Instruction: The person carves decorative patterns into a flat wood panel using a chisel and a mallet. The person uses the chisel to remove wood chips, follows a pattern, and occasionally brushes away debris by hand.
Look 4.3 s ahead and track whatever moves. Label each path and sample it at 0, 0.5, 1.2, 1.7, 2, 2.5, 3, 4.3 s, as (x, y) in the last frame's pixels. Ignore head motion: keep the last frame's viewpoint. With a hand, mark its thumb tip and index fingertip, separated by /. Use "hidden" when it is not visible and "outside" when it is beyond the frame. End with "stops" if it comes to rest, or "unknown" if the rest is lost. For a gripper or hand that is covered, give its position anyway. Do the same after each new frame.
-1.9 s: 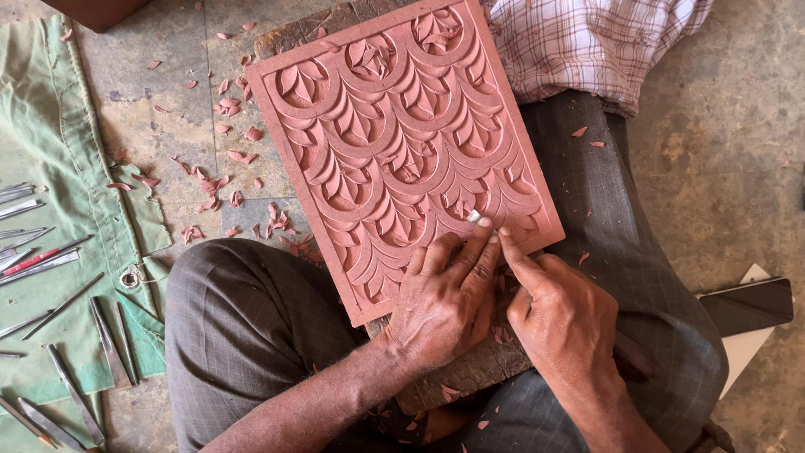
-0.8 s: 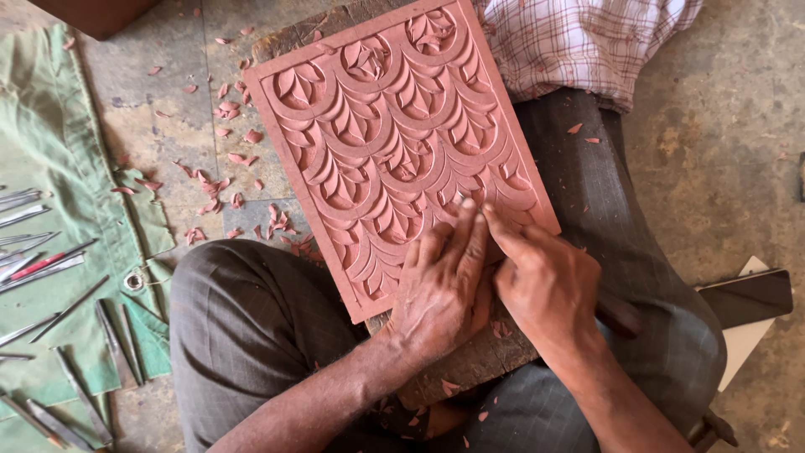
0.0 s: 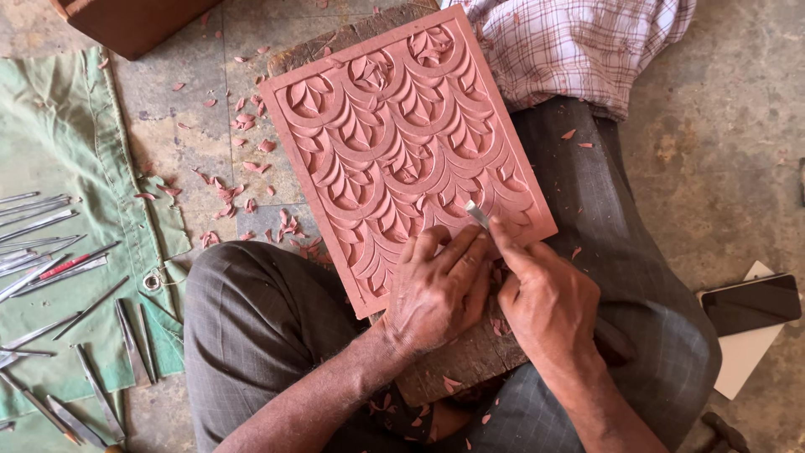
chisel with dark wooden handle: (478, 215) (470, 214) (466, 208) (482, 176) (491, 203) (476, 211) (472, 209) (478, 203)
left hand: (485, 264)/(487, 232) (475, 269)/(478, 225) (478, 266)/(477, 215) (483, 257)/(485, 218) (482, 239)/(444, 183) (488, 265)/(480, 220) (484, 268)/(476, 216) (491, 280)/(477, 215)
right hand: (522, 269)/(498, 220) (509, 272)/(490, 223) (510, 259)/(488, 214) (533, 218)/(504, 180) (529, 247)/(516, 207) (505, 269)/(492, 217) (513, 259)/(490, 214) (521, 251)/(498, 208)

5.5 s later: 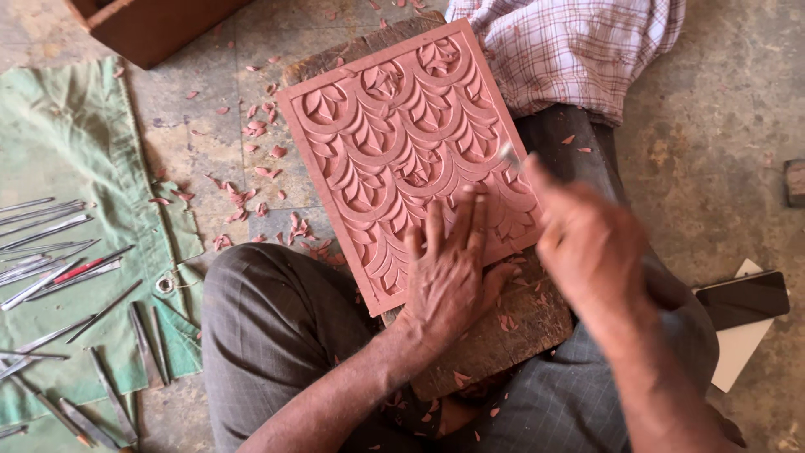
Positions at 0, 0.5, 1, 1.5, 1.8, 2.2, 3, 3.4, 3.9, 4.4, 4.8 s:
chisel with dark wooden handle: (512, 157) (486, 212) (481, 208) (485, 213) (480, 208) (546, 198) (489, 219) (484, 217) (484, 217) (486, 210) (490, 206)
left hand: (514, 271)/(475, 196) (502, 274)/(495, 226) (496, 274)/(487, 218) (500, 268)/(492, 223) (495, 270)/(487, 220) (501, 274)/(470, 204) (483, 269)/(486, 223) (481, 264)/(482, 223) (479, 268)/(481, 226) (483, 269)/(482, 215) (482, 267)/(485, 213)
right hand: (556, 199)/(534, 159) (531, 259)/(504, 216) (527, 243)/(499, 206) (529, 253)/(504, 216) (525, 241)/(495, 205) (566, 252)/(560, 207) (519, 283)/(504, 246) (509, 285)/(495, 244) (510, 286)/(495, 244) (511, 269)/(500, 240) (541, 247)/(509, 215)

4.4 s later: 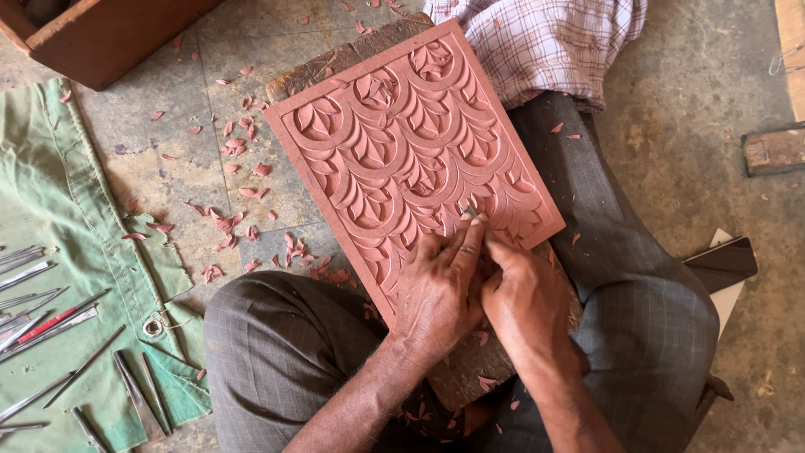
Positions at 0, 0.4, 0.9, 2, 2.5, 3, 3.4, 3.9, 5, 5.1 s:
chisel with dark wooden handle: (472, 210) (476, 207) (482, 216) (479, 217) (479, 214) (471, 203) (499, 157) (472, 218) stops
left hand: (476, 270)/(471, 218) (477, 269)/(477, 217) (476, 259)/(483, 226) (473, 268)/(480, 226) (476, 269)/(480, 222) (474, 267)/(475, 211) (476, 255)/(480, 207) (486, 255)/(484, 218) (485, 265)/(477, 223) (484, 272)/(478, 226)
right hand: (502, 266)/(487, 238) (529, 243)/(495, 214) (517, 278)/(501, 246) (510, 278)/(491, 239) (507, 266)/(493, 237) (522, 240)/(495, 214) (543, 214)/(515, 185) (506, 274)/(486, 236) (508, 271)/(494, 243) (507, 272)/(497, 239)

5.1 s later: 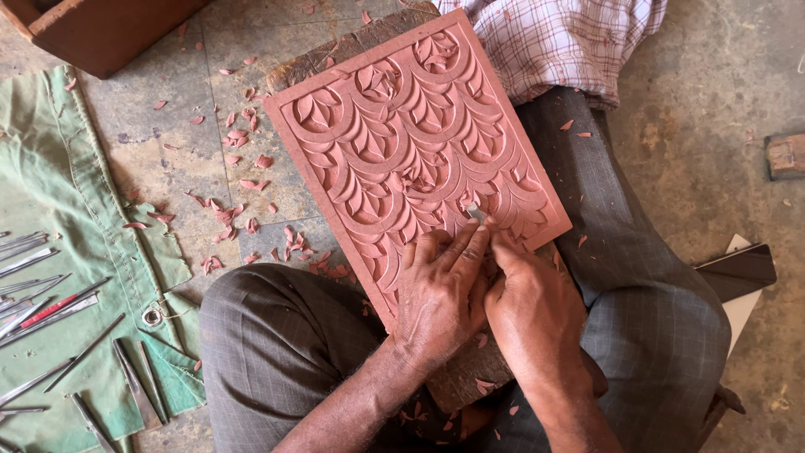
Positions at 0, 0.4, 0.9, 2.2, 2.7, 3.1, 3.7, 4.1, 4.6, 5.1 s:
chisel with dark wooden handle: (478, 214) (477, 213) (472, 209) (476, 220) (474, 218) (474, 214) (469, 201) (464, 187) (481, 190) (506, 205)
left hand: (484, 272)/(479, 224) (486, 277)/(481, 221) (477, 281)/(476, 211) (471, 275)/(475, 232) (479, 283)/(475, 218) (480, 286)/(475, 216) (475, 276)/(472, 202) (475, 265)/(474, 199) (479, 257)/(430, 191) (494, 255)/(458, 184)
right hand: (508, 272)/(499, 238) (499, 264)/(495, 233) (508, 260)/(491, 232) (505, 276)/(492, 232) (500, 274)/(493, 238) (501, 270)/(493, 237) (515, 239)/(495, 218) (533, 192)/(495, 177) (520, 228)/(499, 193) (534, 259)/(522, 214)

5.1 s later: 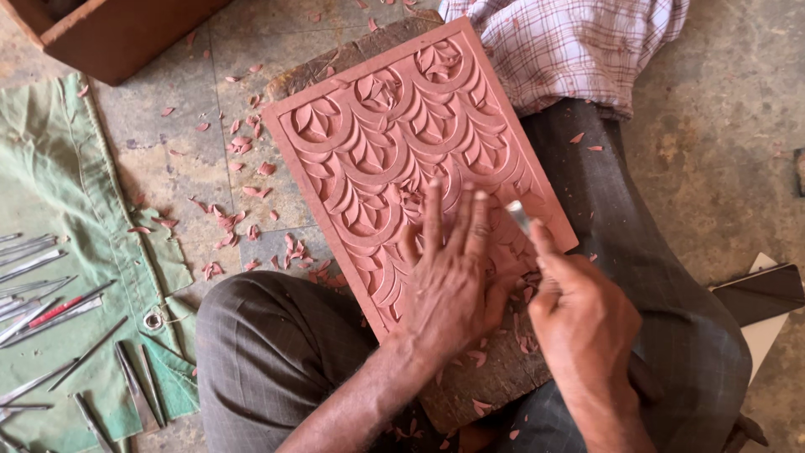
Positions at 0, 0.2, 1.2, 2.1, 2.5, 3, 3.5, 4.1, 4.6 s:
chisel with dark wooden handle: (521, 219) (522, 215) (479, 214) (475, 198) (470, 196) (495, 197) (478, 225) stops
left hand: (507, 270)/(471, 197) (513, 298)/(515, 291) (483, 288)/(484, 223) (495, 285)/(478, 210) (495, 292)/(475, 205) (486, 284)/(488, 234) (479, 283)/(481, 233) (475, 274)/(475, 224) (478, 284)/(477, 233)
right hand: (550, 276)/(538, 229) (554, 273)/(538, 219) (521, 259)/(498, 228) (537, 208)/(500, 195) (532, 194)/(497, 192) (538, 248)/(512, 208) (516, 281)/(499, 244) (515, 266)/(493, 235) (506, 270)/(491, 239)

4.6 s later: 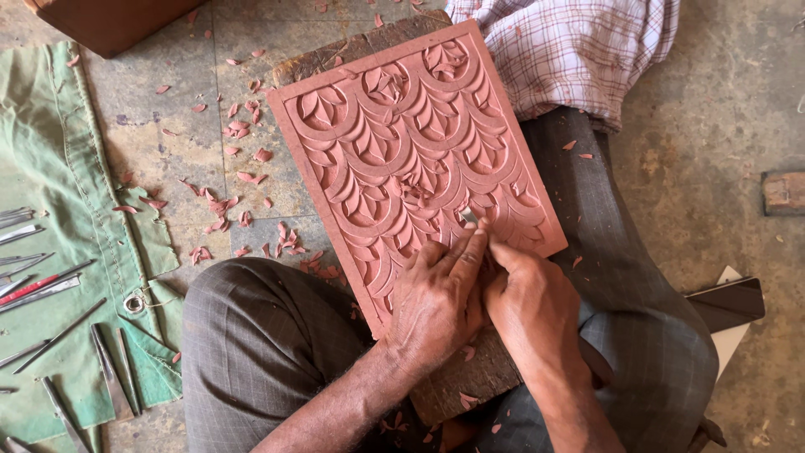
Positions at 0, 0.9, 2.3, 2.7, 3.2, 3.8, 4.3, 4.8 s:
chisel with dark wooden handle: (472, 218) (578, 286) (508, 306) (481, 299) (480, 298) (489, 294) (487, 292) (535, 268)
left hand: (473, 280)/(475, 229) (465, 358)/(468, 349) (468, 264)/(453, 273) (476, 251)/(466, 257) (477, 249)/(468, 259) (483, 246)/(476, 256) (480, 240)/(475, 264) (506, 235)/(497, 244)
right hand: (501, 267)/(487, 237) (518, 389)/(504, 349) (508, 376)/(523, 330) (485, 358)/(493, 317) (483, 357)/(490, 316) (494, 351)/(500, 310) (494, 346)/(499, 301) (568, 309)/(558, 271)

